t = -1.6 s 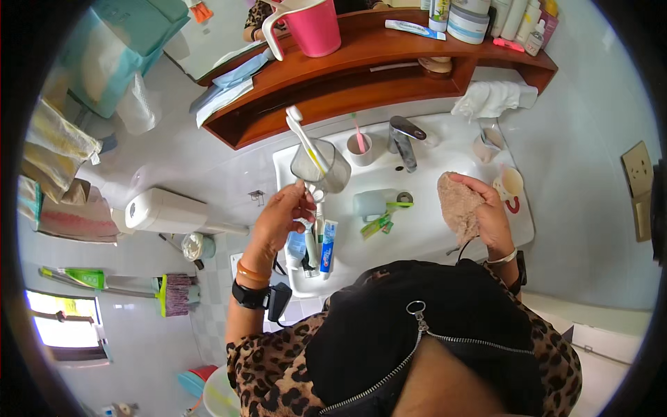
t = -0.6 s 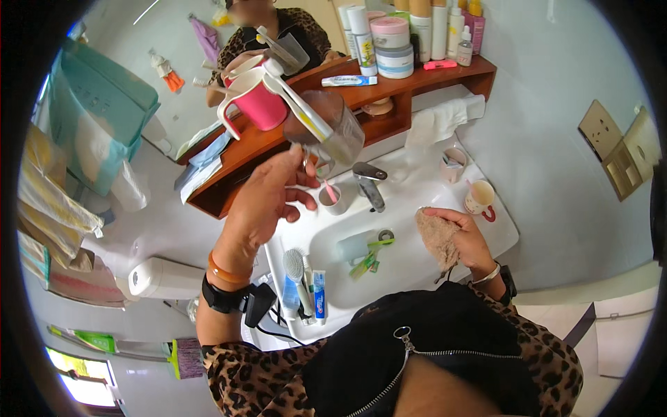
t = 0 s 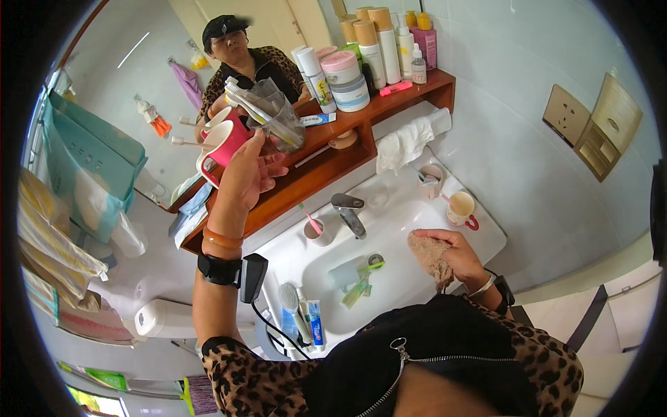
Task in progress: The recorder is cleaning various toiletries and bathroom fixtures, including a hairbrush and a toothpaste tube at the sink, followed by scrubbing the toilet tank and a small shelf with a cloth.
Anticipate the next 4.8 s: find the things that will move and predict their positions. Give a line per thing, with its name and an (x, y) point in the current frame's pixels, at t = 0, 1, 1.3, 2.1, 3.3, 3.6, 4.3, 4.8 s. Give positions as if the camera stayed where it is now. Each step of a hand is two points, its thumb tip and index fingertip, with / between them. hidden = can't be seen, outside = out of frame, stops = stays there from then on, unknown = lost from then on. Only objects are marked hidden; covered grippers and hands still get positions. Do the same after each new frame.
clear cup with toothbrushes: (277, 118) (281, 142) stops
beige cloth: (430, 256) (419, 259) (422, 251) (408, 251) (407, 256) (420, 259) (405, 266) (407, 269)
pale blue hairbrush: (293, 306) (293, 306) (293, 306) (283, 304) (241, 221) (245, 205) stops
left hand: (260, 131)/(277, 141) (316, 247)/(322, 247) (311, 280)/(314, 279) (310, 320)/(296, 320) (232, 242)/(228, 230) (227, 219)/(229, 205) (323, 331)/(308, 324) (324, 326)/(326, 326)
right hand: (436, 255)/(418, 236) (425, 253)/(406, 236) (432, 248)/(411, 228) (411, 239)/(400, 224) (413, 248)/(399, 231) (426, 253)/(410, 236) (410, 259)/(394, 245) (411, 262)/(395, 248)

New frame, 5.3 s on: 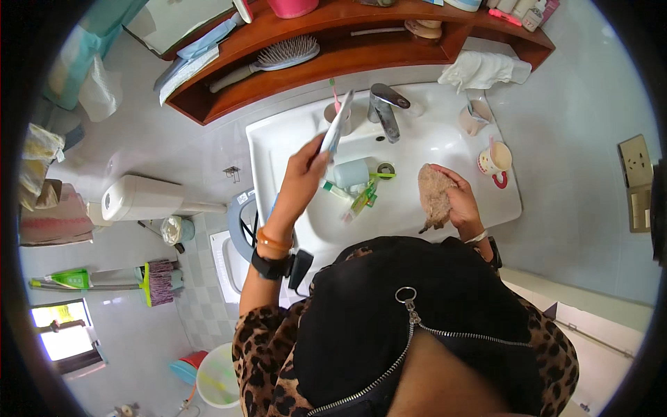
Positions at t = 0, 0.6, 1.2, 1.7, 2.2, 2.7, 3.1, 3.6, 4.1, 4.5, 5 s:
beige cloth: (435, 195) (449, 203) (436, 201) (442, 200) (415, 195) (422, 200) stops
blue Crest toothpaste tube: (337, 125) hidden hidden hidden hidden (353, 45) stops
light blue cleanser tube: (279, 216) (279, 216) (279, 216) (279, 216) (280, 218) (303, 165) (241, 86) hidden hidden hidden hidden
left hand: (329, 155)/(332, 141) (345, 55)/(354, 41) (324, 55)/(330, 52) (281, 188)/(277, 176) (280, 227)/(284, 225) (298, 191)/(305, 183) (228, 115)/(227, 102) (221, 78)/(219, 72) (241, 71)/(222, 67) (254, 81)/(246, 72) (248, 80)/(244, 66)
right hand: (442, 191)/(432, 167) (456, 200)/(449, 175) (444, 195)/(433, 175) (449, 196)/(441, 174) (422, 191)/(407, 169) (430, 192)/(418, 172) (432, 197)/(418, 172) (433, 199)/(419, 175) stops

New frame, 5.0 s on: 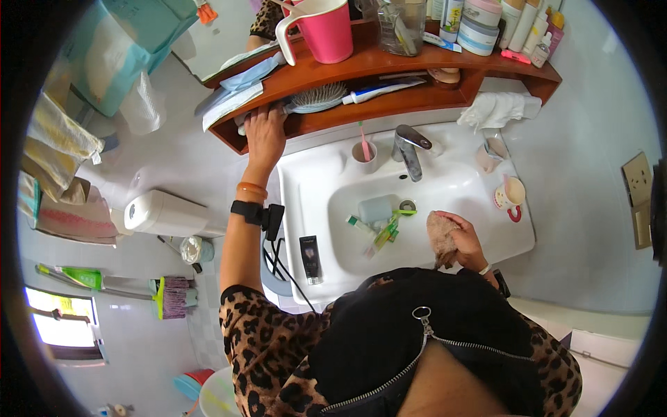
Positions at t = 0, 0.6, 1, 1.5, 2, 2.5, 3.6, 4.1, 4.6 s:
beige cloth: (442, 238) (439, 238) (439, 237) (436, 231) (418, 171) (399, 128) (362, 258) (374, 254) (374, 254)
pale blue hairbrush: (307, 101) (307, 109) (313, 107) (303, 105) (237, 74) (246, 82) hidden (250, 78) (250, 78)
black cosmetic tube: (311, 259) (311, 259) (311, 259) (311, 259) (311, 259) (311, 259) (313, 252) (312, 208) (294, 129)
left hand: (282, 116)/(280, 102) (281, 126)/(281, 113) (284, 127)/(287, 111) (256, 125)/(259, 108) (208, 102)/(210, 86) (220, 106)/(217, 88) (320, 266)/(300, 249) (322, 222)/(321, 202) (275, 134)/(283, 134)
right hand: (449, 236)/(436, 215) (446, 235)/(434, 215) (445, 235)/(432, 216) (446, 228)/(430, 208) (430, 170)/(410, 148) (412, 121)/(388, 103) (362, 257)/(349, 244) (345, 238)/(340, 211) (389, 211)/(384, 196)

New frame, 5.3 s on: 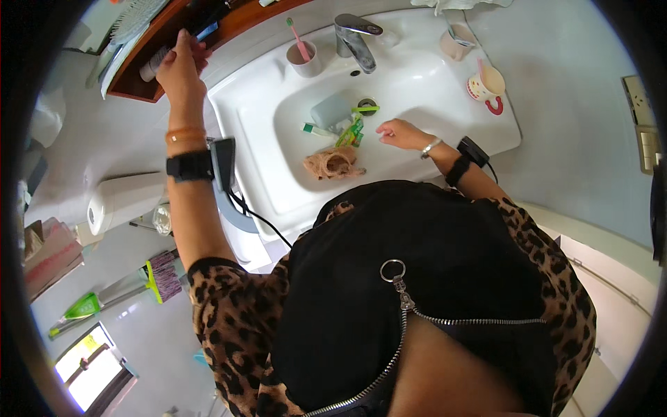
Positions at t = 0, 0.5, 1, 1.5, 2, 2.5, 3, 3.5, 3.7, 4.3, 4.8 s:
beige cloth: (332, 164) (332, 164) (332, 164) (332, 164) (332, 164) (332, 164) (332, 164) (332, 164) (332, 164) (332, 164) (352, 154)
pale blue mug: (330, 112) (330, 112) (335, 109) (346, 113) (379, 106) (427, 93) (437, 91) hidden hidden hidden hidden
lime green toothbrush: (365, 109) (357, 113) (350, 115) (356, 112) (401, 116) (457, 107) (471, 107) hidden hidden hidden hidden
left hand: (187, 35)/(195, 44) (286, 167)/(294, 178) (328, 129)/(323, 102) (352, 139)/(336, 105) (378, 133)/(352, 91) (418, 122)/(400, 70) (422, 131)/(408, 74) (362, 123)/(359, 104) (352, 129)/(350, 115) (346, 145)/(344, 134) (336, 155)/(337, 139)
right hand: (382, 138)/(379, 130) (365, 114)/(362, 107) (354, 119)/(353, 116) (347, 124)/(350, 115) (381, 131)/(386, 84) (432, 126)/(446, 74) (465, 121)/(457, 128) unknown

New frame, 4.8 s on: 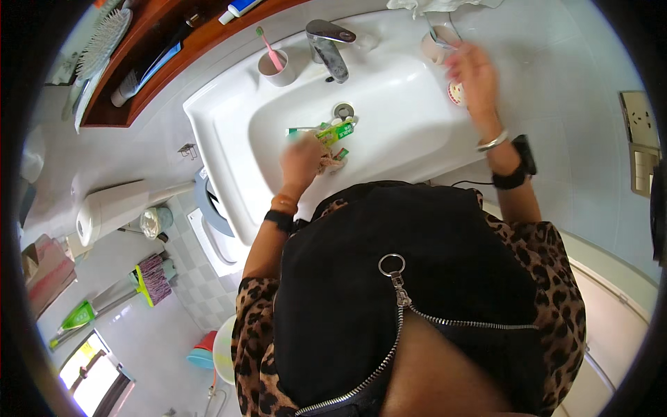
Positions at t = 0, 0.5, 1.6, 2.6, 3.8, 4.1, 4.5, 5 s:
beige cloth: (328, 161) (307, 178) (306, 166) stops
green Darlie toothpaste tube: (336, 132) (326, 137) (302, 130) (274, 138) hidden hidden hidden hidden
slim white and green ointment tube: (303, 131) (303, 131) (303, 131) (303, 131) (303, 131) (303, 131) (318, 129) (315, 135)
left hand: (313, 162)/(313, 145) (300, 189)/(305, 183) (310, 146)/(315, 142) (281, 142)/(292, 138) (286, 183)/(290, 177) (288, 181)/(293, 177) (287, 186)/(291, 183) (290, 192)/(293, 188)
right hand: (462, 50)/(449, 46) (341, 135)/(332, 124) (317, 138)/(320, 137) (324, 140)/(313, 125) outside (288, 86)/(277, 79) (334, 124)/(337, 118) (327, 143)/(330, 134)

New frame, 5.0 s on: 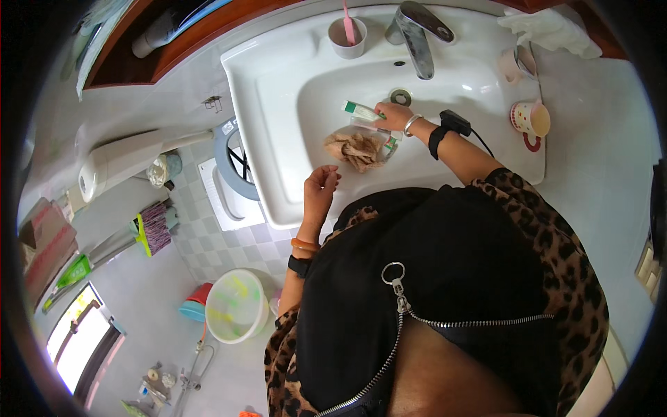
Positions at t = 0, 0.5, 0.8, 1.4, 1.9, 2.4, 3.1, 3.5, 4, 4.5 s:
beige cloth: (353, 150) (353, 150) (353, 150) (353, 150) (353, 150) (353, 150) (353, 150) (364, 146) (362, 144) (369, 159)
slim white and green ointment tube: (364, 112) (365, 125) (365, 102) (409, 149) (424, 132) (453, 154) (428, 135) (429, 137) (431, 141) (433, 148)
slim clear tube: (370, 128) (395, 146) (389, 142) (417, 227) (336, 175) hidden hidden hidden hidden hidden
tiny green and red tube: (391, 144) (391, 144) (391, 144) (391, 144) (391, 144) (391, 144) (391, 144) (392, 149) (402, 164) (412, 144)
left hand: (334, 173)/(337, 169) (339, 163)/(342, 159) (340, 159)/(340, 151) (361, 148)/(375, 129) (311, 115)/(316, 87) (185, 4)/outside (294, 76)/(303, 68) (349, 152)/(359, 138) (344, 150)/(351, 143) (362, 122)/(370, 121)
right hand: (376, 124)/(380, 115) (382, 141)/(384, 133) (377, 124)/(384, 126) (387, 132)/(385, 159) (411, 98)/(405, 132) (450, 120)/(436, 143) (420, 138)/(412, 135) (390, 153)/(388, 142) (400, 158)/(400, 153) (424, 127)/(409, 119)

